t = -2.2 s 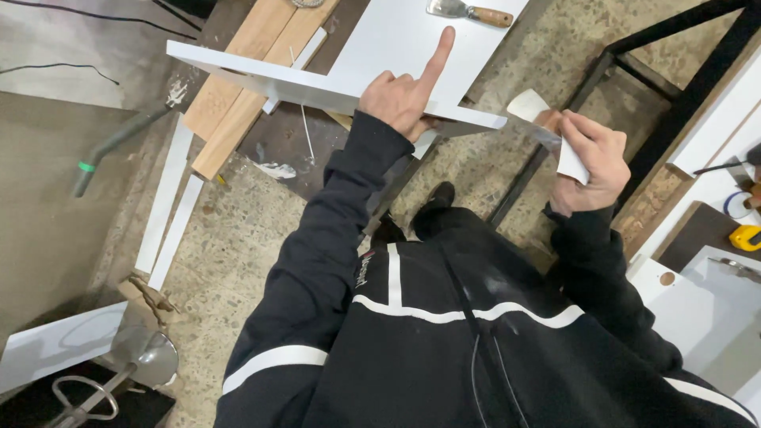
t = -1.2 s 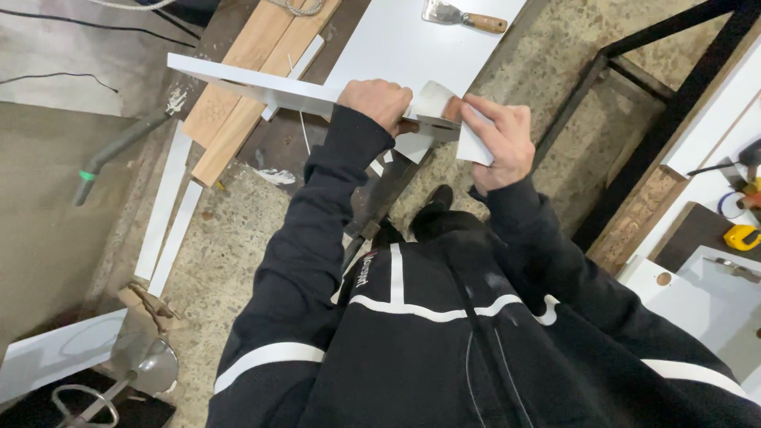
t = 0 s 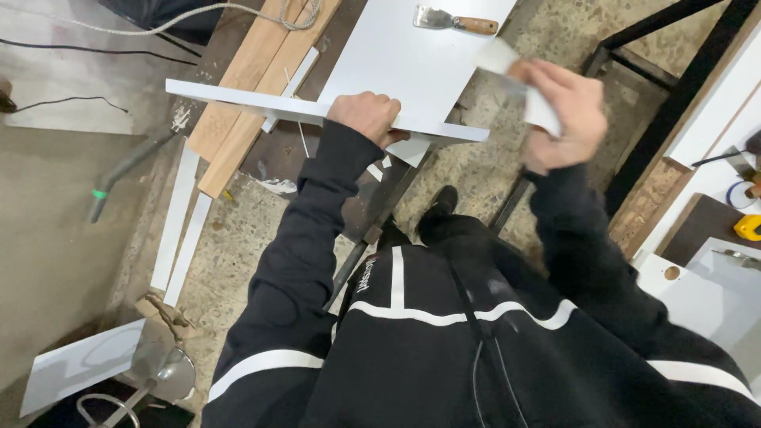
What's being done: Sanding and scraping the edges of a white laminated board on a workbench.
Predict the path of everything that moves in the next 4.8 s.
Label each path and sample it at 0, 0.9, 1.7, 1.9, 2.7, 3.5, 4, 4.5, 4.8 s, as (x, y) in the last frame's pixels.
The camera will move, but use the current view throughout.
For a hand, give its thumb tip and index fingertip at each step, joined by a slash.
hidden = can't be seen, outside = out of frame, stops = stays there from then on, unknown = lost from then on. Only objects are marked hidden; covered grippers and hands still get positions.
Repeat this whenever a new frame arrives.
white laminated board: (323, 114) (325, 130) (296, 128) (313, 58) (287, 48) (267, 63) (278, 62) (280, 58) (282, 55)
folded sandpaper sheet: (518, 83) (588, 190) (570, 206) (512, 214) (352, 89) (514, 86) outside outside outside
left hand: (403, 135)/(386, 117) (460, 155)/(470, 141) (374, 114)/(318, 110) outside/(133, 13) (155, 68)/(195, 56) (353, 50)/outside (413, 24)/(373, 5) (423, 18)/(381, 6) (423, 14)/(382, 1)
right hand: (529, 96)/(528, 72) (596, 198)/(605, 181) (585, 209)/(595, 179) (529, 216)/(514, 185) (372, 89)/(353, 46) (515, 89)/(526, 47) (484, 9)/outside (489, 5)/outside (502, 7)/outside

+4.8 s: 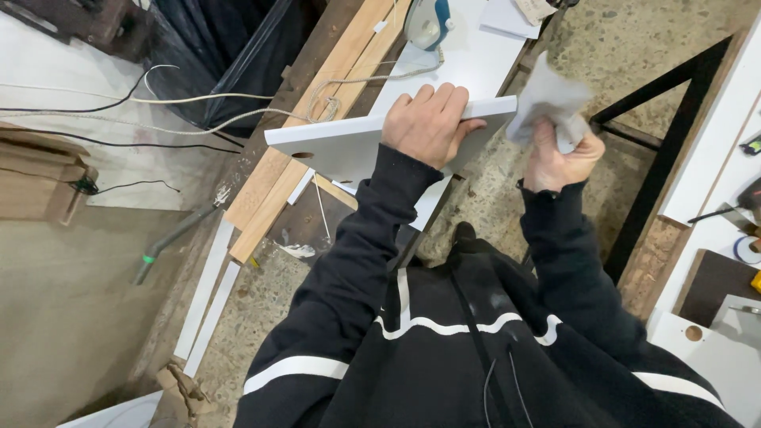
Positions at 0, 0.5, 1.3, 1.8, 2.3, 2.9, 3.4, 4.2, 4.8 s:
folded sandpaper sheet: (547, 102) (551, 92) (554, 86) (548, 107) (534, 129) (560, 91) (552, 108) (549, 98) (522, 156)
right hand: (538, 118)/(547, 107) (542, 112)/(546, 105) (546, 107)/(545, 103) (535, 126)/(536, 120) (533, 137)/(534, 128) (553, 108)/(551, 106) (543, 123)/(540, 122) (540, 121)/(540, 112) (522, 158)/(525, 150)

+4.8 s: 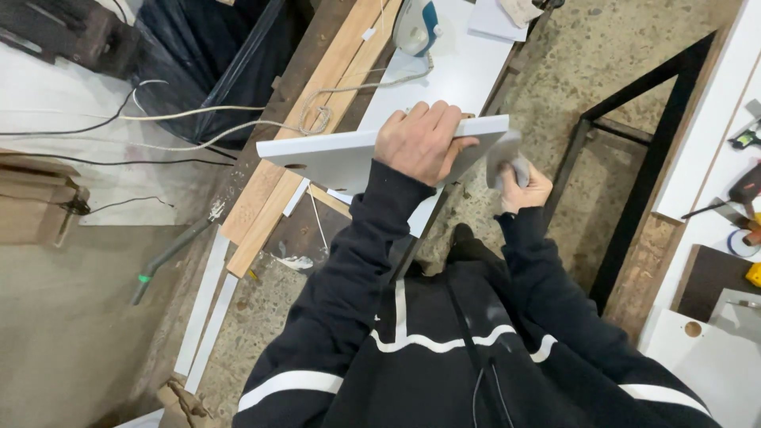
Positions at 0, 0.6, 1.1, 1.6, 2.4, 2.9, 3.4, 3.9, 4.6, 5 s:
white laminated board: (366, 157) (412, 137) (425, 142) (426, 138) (438, 128) (433, 130) (440, 145) (475, 161) (463, 160) (463, 151)
folded sandpaper sheet: (507, 160) (456, 122) stops
left hand: (477, 136)/(449, 123) (507, 133)/(475, 126) (524, 141)/(492, 131) (531, 135)/(498, 123) (538, 134)/(506, 118) (541, 133)/(504, 121) (546, 135)/(513, 114) (421, 158)/(389, 143) (345, 167)/(329, 154) (370, 163)/(356, 146)
right hand: (507, 162)/(509, 154) (497, 101)/(492, 82) (548, 134)/(540, 125) (569, 127)/(554, 123) (563, 127)/(580, 103) (567, 162)/(574, 118) (590, 149)/(590, 142) (570, 145)/(580, 133) (567, 143)/(579, 129) (569, 132)/(583, 122)

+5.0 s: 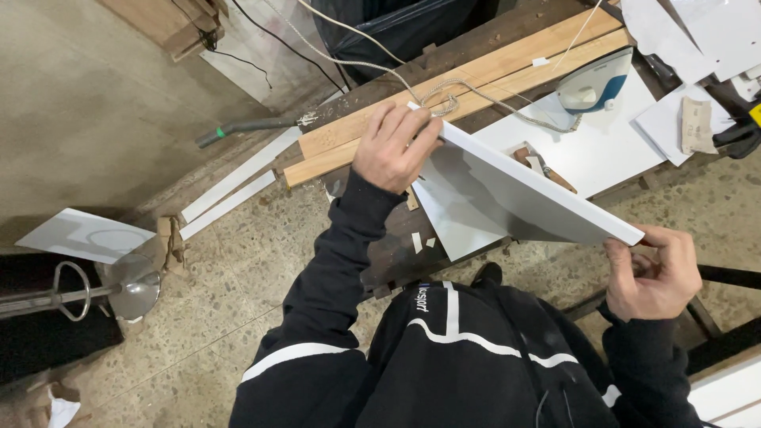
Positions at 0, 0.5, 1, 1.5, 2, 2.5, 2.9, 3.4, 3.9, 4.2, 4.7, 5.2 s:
white laminated board: (517, 188) (525, 190) (495, 192) (500, 194) (499, 190) (492, 186) (483, 181) stops
putty knife with wooden handle: (549, 171) (549, 171) (549, 171) (554, 170) (606, 114) (475, 138) (473, 134) (472, 135) (465, 134) stops
left hand: (436, 141)/(436, 119) (432, 145)/(429, 118) (396, 127)/(392, 107) (409, 124)/(405, 113) (376, 119)/(401, 115) (367, 116)/(397, 115) (367, 114)/(395, 114) (368, 117)/(398, 117) (366, 121)/(394, 120) (370, 119)/(399, 119) (363, 121)/(399, 122) (366, 125)/(400, 123)
right hand: (613, 237)/(631, 237) (624, 247)/(644, 244) (589, 267)/(604, 247) (563, 188)/(559, 155) (614, 140)/(612, 104) (504, 162)/(458, 129) (518, 164)/(459, 129) (521, 166)/(460, 128) (513, 164)/(457, 131) (508, 158)/(453, 127) stops

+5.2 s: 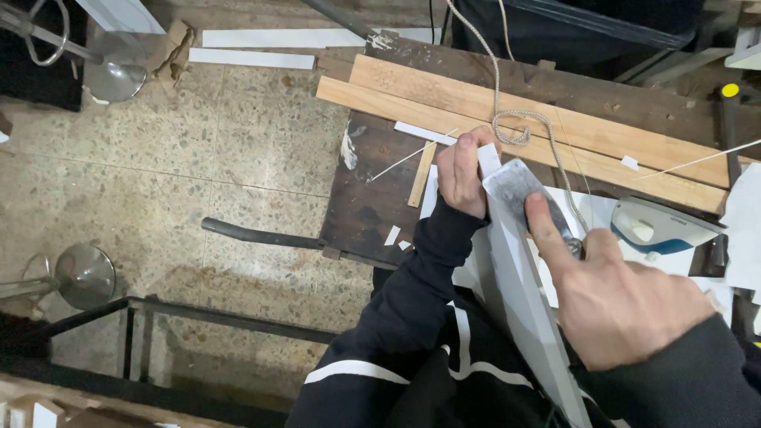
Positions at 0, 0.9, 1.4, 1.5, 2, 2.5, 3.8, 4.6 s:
white laminated board: (523, 288) (521, 290) (520, 289) (522, 291) (530, 289) (539, 283) (546, 283) (517, 273)
putty knife with wooden handle: (546, 219) (537, 200) (630, 106) (670, 133) (583, 243) (582, 235) (588, 236) (565, 207)
left hand: (462, 136)/(494, 158) (463, 139)/(494, 153) (459, 136)/(493, 160) (465, 138)/(494, 160) (500, 154)/(496, 154) (499, 129)/(501, 105) (522, 161)/(482, 81) (453, 118)/(487, 132)
right hand: (568, 285)/(542, 204) (557, 270)/(536, 189) (613, 163)/(640, 96) (636, 162)/(698, 88) (536, 275)/(583, 212) (545, 268)/(584, 211) (551, 265)/(587, 209) (570, 253)/(579, 192)

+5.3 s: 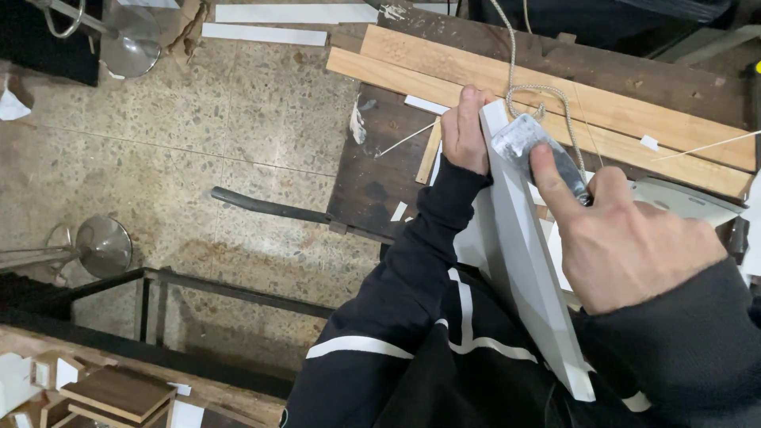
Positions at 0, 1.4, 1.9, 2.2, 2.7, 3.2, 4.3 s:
putty knife with wooden handle: (552, 170) (545, 166) (545, 171) (544, 156) (633, 111) (553, 63) (554, 214)
left hand: (463, 87)/(496, 117) (470, 93)/(496, 114) (473, 104)/(486, 107) (470, 98)/(497, 121) (467, 97)/(498, 120) stops
right hand: (583, 225)/(549, 156) (571, 226)/(539, 149) (572, 224)/(543, 148) (571, 221)/(541, 143) (587, 149)/(650, 80) (514, 91)/(550, 62) (558, 271)/(548, 205)

